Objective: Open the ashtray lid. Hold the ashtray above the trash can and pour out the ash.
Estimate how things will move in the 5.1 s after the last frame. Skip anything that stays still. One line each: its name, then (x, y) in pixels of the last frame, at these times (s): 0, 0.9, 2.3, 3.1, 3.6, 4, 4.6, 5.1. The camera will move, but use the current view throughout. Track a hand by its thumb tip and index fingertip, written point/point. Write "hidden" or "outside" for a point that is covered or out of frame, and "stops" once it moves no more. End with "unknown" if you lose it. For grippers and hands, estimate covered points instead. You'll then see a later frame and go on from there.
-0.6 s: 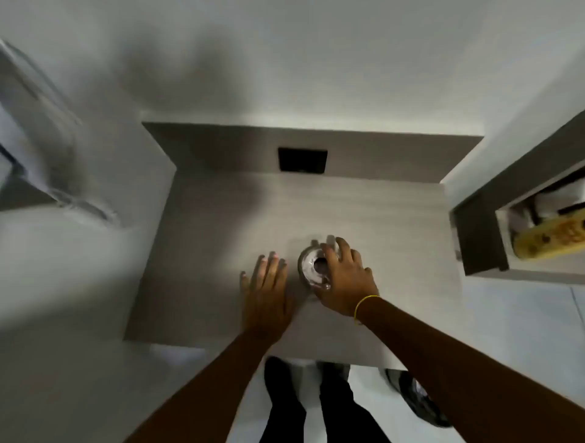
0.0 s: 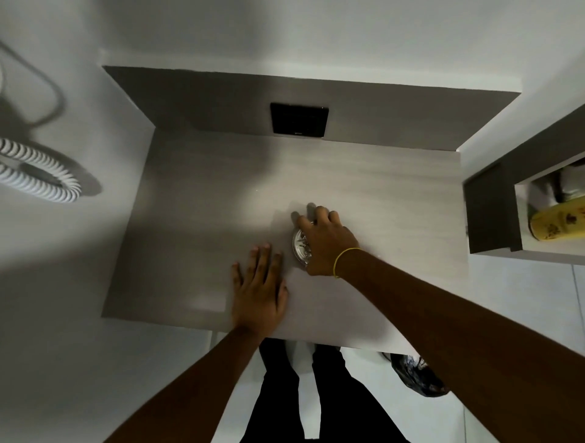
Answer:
round metal ashtray lid with center hole: (311, 245) (312, 246) (379, 242) (383, 252) stops
round metal ashtray bowl: hidden hidden (318, 243) (419, 245) (546, 392) (494, 401) (458, 359) (452, 356)
left hand: (282, 282)/(275, 253) (282, 282)/(275, 253) (282, 282)/(274, 253) (374, 265)/(378, 230) (466, 362)/(495, 342) (458, 359)/(470, 353) (460, 360)/(462, 349) (460, 360)/(460, 348)
right hand: (307, 273)/(301, 219) (312, 270)/(297, 220) (354, 260)/(366, 224) (427, 261)/(435, 239) (532, 407)/(568, 401) (486, 411)/(528, 404) (454, 381)/(461, 346) (453, 373)/(451, 345)

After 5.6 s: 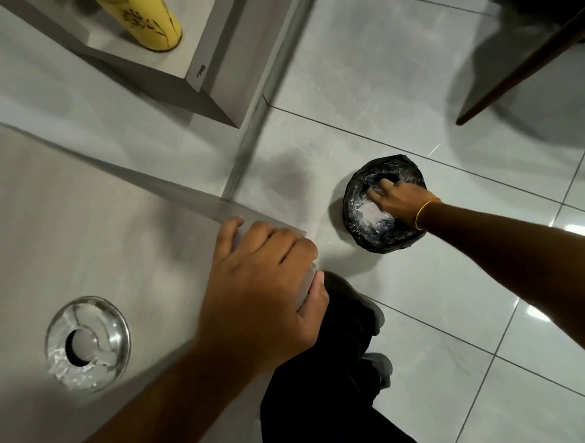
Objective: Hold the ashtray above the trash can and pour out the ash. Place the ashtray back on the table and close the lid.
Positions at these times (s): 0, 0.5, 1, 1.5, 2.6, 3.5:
round metal ashtray lid with center hole: (88, 343) (88, 343) (88, 343) (88, 343) (42, 386) outside
round metal ashtray bowl: (382, 196) (390, 197) outside outside outside hidden
left hand: (315, 275)/(305, 259) (313, 294)/(305, 269) outside/(221, 368) outside outside outside
right hand: (389, 197)/(373, 182) (413, 201)/(410, 180) (64, 297)/(24, 272) outside outside outside

